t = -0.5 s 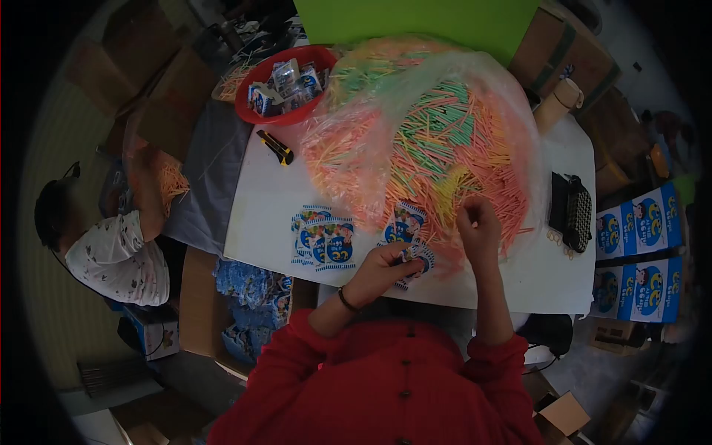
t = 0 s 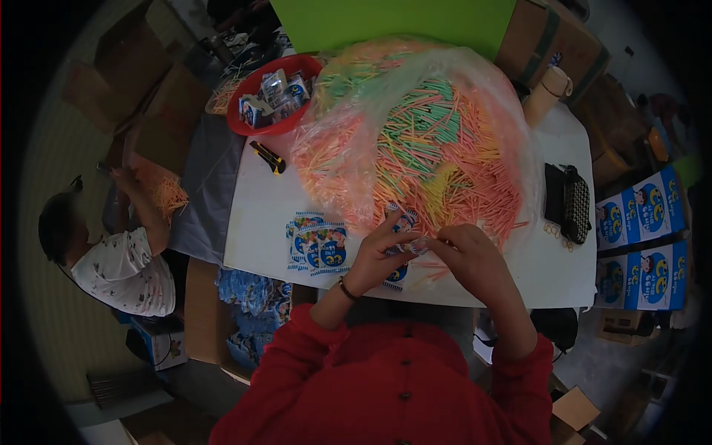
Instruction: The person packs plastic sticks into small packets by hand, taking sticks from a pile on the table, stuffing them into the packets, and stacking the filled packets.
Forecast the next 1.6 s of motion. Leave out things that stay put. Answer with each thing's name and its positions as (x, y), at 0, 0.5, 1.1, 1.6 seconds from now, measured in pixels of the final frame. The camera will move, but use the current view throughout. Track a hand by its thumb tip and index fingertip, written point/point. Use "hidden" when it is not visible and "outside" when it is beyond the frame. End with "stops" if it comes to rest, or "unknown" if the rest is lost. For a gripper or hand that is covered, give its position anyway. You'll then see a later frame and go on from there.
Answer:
small blue and white packet: (409, 247) (339, 241) (325, 246) (325, 246)
left hand: (411, 258)/(418, 234) (347, 247)/(338, 226) (393, 228)/(378, 222) (383, 225)/(381, 220)
right hand: (446, 254)/(435, 241) (517, 229)/(520, 217) (493, 211)/(494, 206) (517, 176)/(510, 158)

